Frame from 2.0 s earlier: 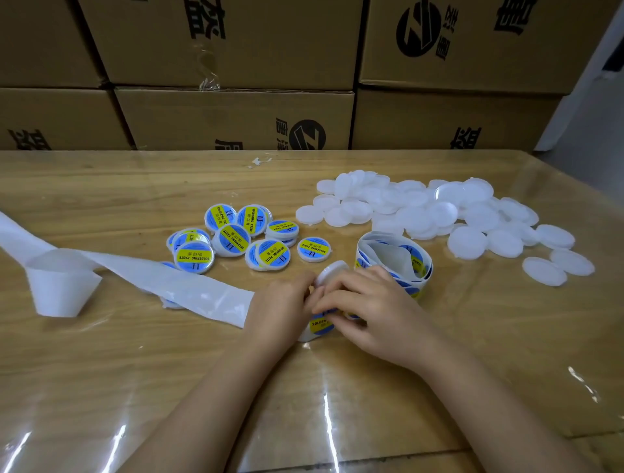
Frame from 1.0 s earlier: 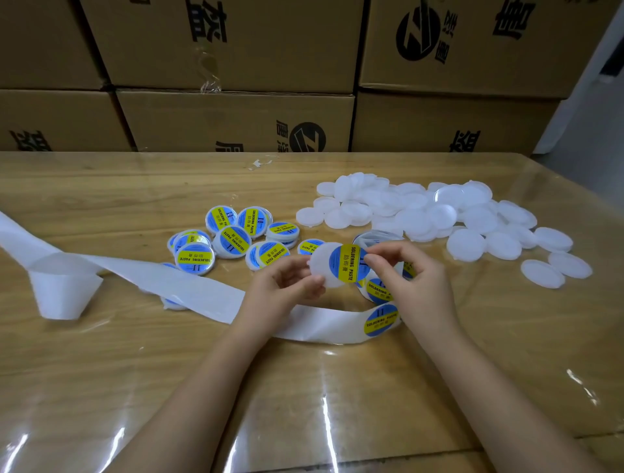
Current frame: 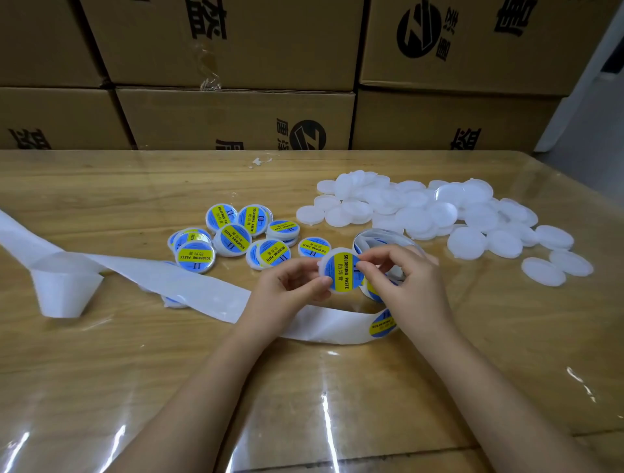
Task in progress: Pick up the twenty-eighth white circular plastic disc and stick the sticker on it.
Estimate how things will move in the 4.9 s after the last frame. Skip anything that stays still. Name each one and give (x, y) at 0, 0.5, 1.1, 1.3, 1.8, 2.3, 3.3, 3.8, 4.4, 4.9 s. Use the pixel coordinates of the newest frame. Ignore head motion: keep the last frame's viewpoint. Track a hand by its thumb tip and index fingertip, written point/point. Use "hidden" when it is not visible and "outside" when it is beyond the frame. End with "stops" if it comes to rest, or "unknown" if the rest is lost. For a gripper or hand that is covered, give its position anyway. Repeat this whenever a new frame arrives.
white plastic disc: (339, 270) (342, 274) (344, 267) (342, 263) (342, 273) (354, 292) (355, 289) (342, 281) (328, 295) (322, 289)
round blue and yellow sticker: (343, 271) (344, 275) (345, 267) (343, 263) (343, 273) (355, 292) (356, 289) (342, 282) (328, 295) (322, 289)
left hand: (330, 281)/(333, 265) (330, 284)/(336, 266) (324, 280)/(329, 275) (322, 275)/(329, 273) (321, 278)/(330, 281) (334, 291)/(338, 296) (336, 287)/(342, 295) (340, 282)/(337, 287) (327, 259)/(346, 285) (315, 254)/(334, 284)
right hand: (358, 261)/(358, 261) (352, 266)/(366, 265) (332, 279)/(348, 245) (331, 280)/(349, 240) (360, 258)/(376, 222) (350, 263)/(366, 225) (343, 263)/(366, 222) (346, 264)/(344, 260) (335, 274)/(323, 267) (331, 286)/(314, 256)

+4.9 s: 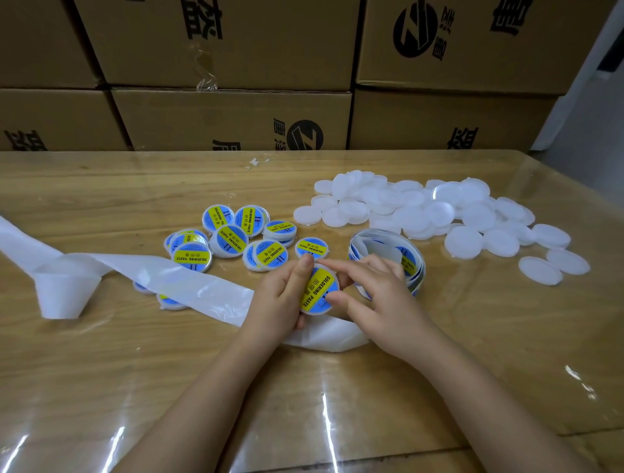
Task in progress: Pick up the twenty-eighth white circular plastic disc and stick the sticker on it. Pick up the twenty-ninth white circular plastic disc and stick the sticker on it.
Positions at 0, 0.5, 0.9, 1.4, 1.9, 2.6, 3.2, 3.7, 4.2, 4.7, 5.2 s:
white plastic disc: (318, 290) (315, 289) (335, 272) (253, 254) (261, 253) (245, 266) stops
round blue and yellow sticker: (318, 290) (315, 289) (335, 272) (253, 254) (261, 253) (245, 265) stops
white plastic disc: (464, 242) (464, 242) (464, 242) (464, 242) (464, 242) (460, 243) (448, 232) (337, 275) (305, 259) (313, 272) (308, 282)
round blue and yellow sticker: (387, 329) (387, 329) (387, 329) (387, 329) (387, 329) (390, 324) (366, 306) (360, 305) (342, 299) (326, 307) (323, 311)
round blue and yellow sticker: hidden hidden hidden hidden hidden hidden (402, 300) (390, 301) (378, 303) (366, 304) hidden
sticker roll with white backing strip: (386, 262) (386, 262) (386, 262) (386, 262) (386, 262) (387, 267) (385, 265) (385, 263) (378, 261) (399, 259) (402, 260)
left hand: (311, 255)/(330, 284) (317, 260)/(322, 283) (330, 274)/(332, 267) (249, 253)/(230, 242) (264, 265)/(254, 260) (347, 307)/(338, 310) (341, 302)/(352, 287) (325, 273)/(329, 282) (297, 257)/(298, 266) (311, 269)/(297, 282) (306, 267)/(299, 282)
right hand: (327, 287)/(310, 256) (330, 282)/(319, 263) (362, 255)/(347, 254) (386, 247)/(367, 246) (452, 238)/(441, 227) (431, 256)/(445, 240) (432, 231)/(463, 211) (336, 283)/(342, 237) (352, 288)/(363, 294) (339, 279)/(351, 269) (329, 300)/(325, 298)

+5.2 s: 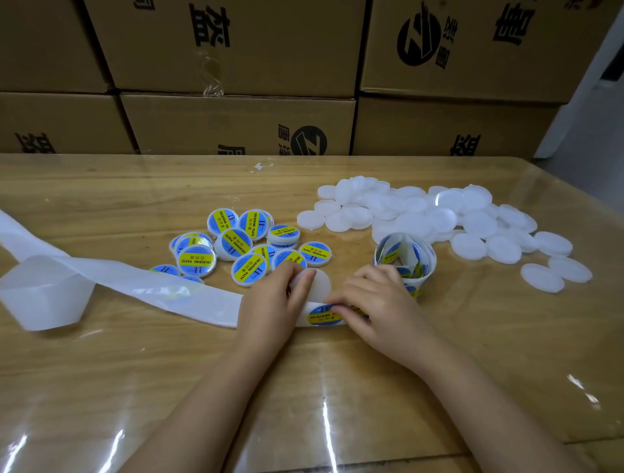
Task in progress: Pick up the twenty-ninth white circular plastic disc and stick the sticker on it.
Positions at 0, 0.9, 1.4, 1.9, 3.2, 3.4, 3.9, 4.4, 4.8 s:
white plastic disc: (312, 286) (313, 291) (314, 290) (323, 265) (335, 280) (331, 277) (346, 286) (344, 279) (338, 267)
round blue and yellow sticker: (326, 315) (317, 319) (327, 324) (347, 273) (338, 282) (333, 277) (348, 287) (345, 280) (339, 268)
round blue and yellow sticker: hidden hidden (357, 319) (382, 327) stops
left hand: (309, 271)/(302, 285) (316, 275)/(303, 279) (312, 276)/(305, 285) (311, 275)/(318, 270) (325, 278)/(336, 278) (317, 274)/(328, 276) (334, 288)/(343, 284) (327, 280)/(340, 282) (316, 271)/(335, 277)
right hand: (331, 304)/(328, 302) (325, 312)/(311, 303) (328, 312)/(324, 313) (364, 265)/(361, 263) (352, 269)/(345, 266) (356, 265)/(345, 247) (355, 262)/(356, 269) (365, 258)/(353, 261) (341, 277)/(343, 246)

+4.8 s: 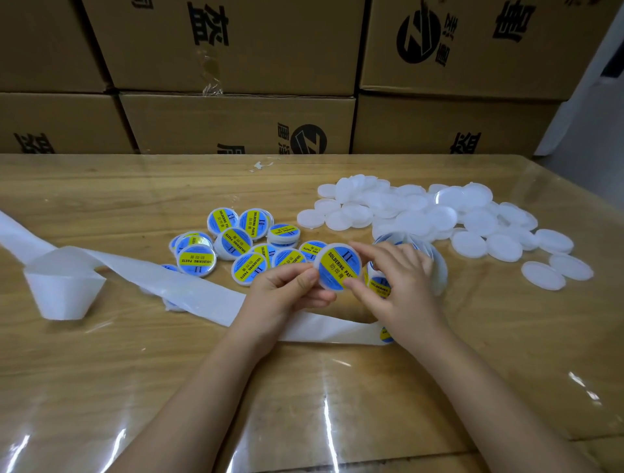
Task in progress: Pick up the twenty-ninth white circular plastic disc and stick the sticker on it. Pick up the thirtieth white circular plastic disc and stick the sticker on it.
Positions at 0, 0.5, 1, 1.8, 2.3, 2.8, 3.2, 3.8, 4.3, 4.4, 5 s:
white plastic disc: (250, 268) (250, 268) (250, 268) (250, 268) (250, 268) (250, 268) (250, 268) (238, 274) (229, 279) stops
round blue and yellow sticker: (250, 267) (250, 267) (250, 267) (250, 267) (250, 267) (250, 267) (250, 267) (238, 273) (229, 278) stops
white plastic disc: (338, 266) (358, 286) (353, 291) (340, 277) (341, 282) (334, 290) (297, 260) (283, 271) (277, 271) stops
round blue and yellow sticker: (339, 267) (358, 288) (354, 292) (340, 277) (341, 282) (334, 291) (298, 260) (284, 271) (277, 270) stops
white plastic disc: (469, 245) (469, 245) (469, 245) (469, 245) (469, 245) (469, 245) (469, 245) (469, 245) (466, 248) (466, 247) (434, 242)
round blue and yellow sticker: (387, 334) (387, 334) (387, 334) (387, 334) (387, 334) (387, 334) (387, 334) (353, 313) (368, 321) (368, 321) (358, 307)
left hand: (316, 270)/(335, 276) (333, 284)/(348, 290) (338, 282)/(338, 299) (329, 279)/(322, 289) (330, 277)/(330, 291) (327, 269)/(317, 291) (289, 267)/(288, 259) (271, 284)/(280, 280) (297, 262)/(299, 263) (329, 284)/(327, 281) (325, 294)/(335, 291)
right hand: (341, 276)/(344, 245) (354, 260)/(355, 271) (335, 285)/(353, 281) (328, 293)/(333, 245) (354, 265)/(341, 259) (341, 274)/(339, 269) (472, 226)/(459, 213) (440, 262)/(456, 242) (446, 263)/(451, 255) (444, 263)/(454, 251) (413, 237)/(442, 213)

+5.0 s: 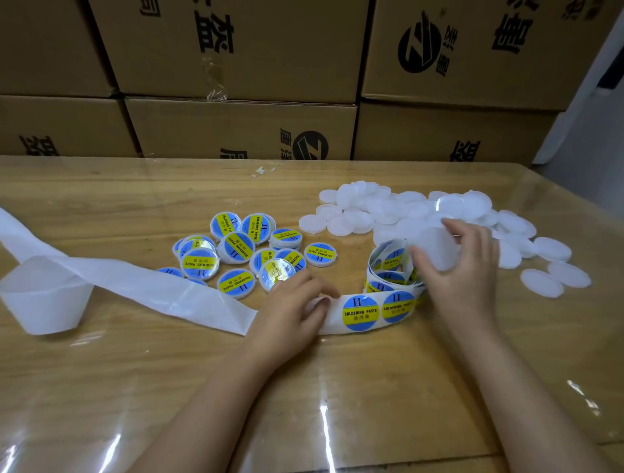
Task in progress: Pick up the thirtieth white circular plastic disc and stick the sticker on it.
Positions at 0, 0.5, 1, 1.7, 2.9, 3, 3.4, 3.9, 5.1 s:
white plastic disc: (436, 250) (333, 288) (342, 282) (339, 278) (331, 285) (331, 287) (330, 290) (316, 265) (339, 283)
round blue and yellow sticker: (360, 312) (367, 317) (367, 317) (354, 318) (329, 328) (330, 329) (334, 331) (345, 291) (343, 288)
sticker roll with white backing strip: (397, 272) (405, 271) (405, 271) (399, 270) (386, 277) stops
left hand: (327, 298)/(337, 296) (317, 269)/(327, 289) (323, 278)/(333, 265) (324, 283)/(310, 298) (324, 299)/(310, 309) (328, 299)/(309, 310) (320, 295)/(307, 306) (302, 269)/(308, 270) (326, 282)/(332, 281)
right hand: (413, 244)/(442, 221) (344, 282)/(335, 263) (349, 278)/(352, 261) (359, 295)/(364, 300) (332, 326)/(316, 308) (330, 325)/(318, 310) (329, 319)/(329, 319) (358, 280)/(357, 280) (354, 277)/(351, 273)

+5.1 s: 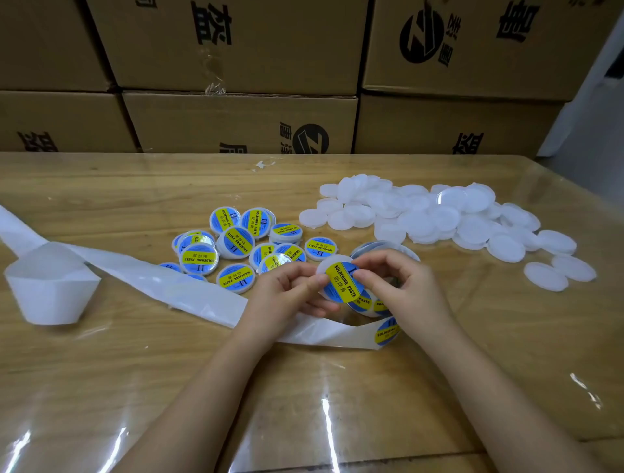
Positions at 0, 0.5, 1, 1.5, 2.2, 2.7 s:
white plastic disc: (337, 277) (338, 280) (340, 280) (344, 273) (364, 286) (352, 277)
round blue and yellow sticker: (343, 282) (341, 283) (342, 282) (344, 274) (364, 287) (353, 277)
left hand: (327, 277)/(332, 275) (330, 279)/(335, 277) (332, 280)/(336, 280) (320, 267)/(338, 275) (338, 270)/(354, 286) (338, 273)/(336, 282)
right hand: (354, 272)/(351, 267) (352, 273)/(350, 268) (353, 267)/(368, 250) (360, 266)/(341, 244) (344, 267)/(358, 278) (333, 287)/(336, 243)

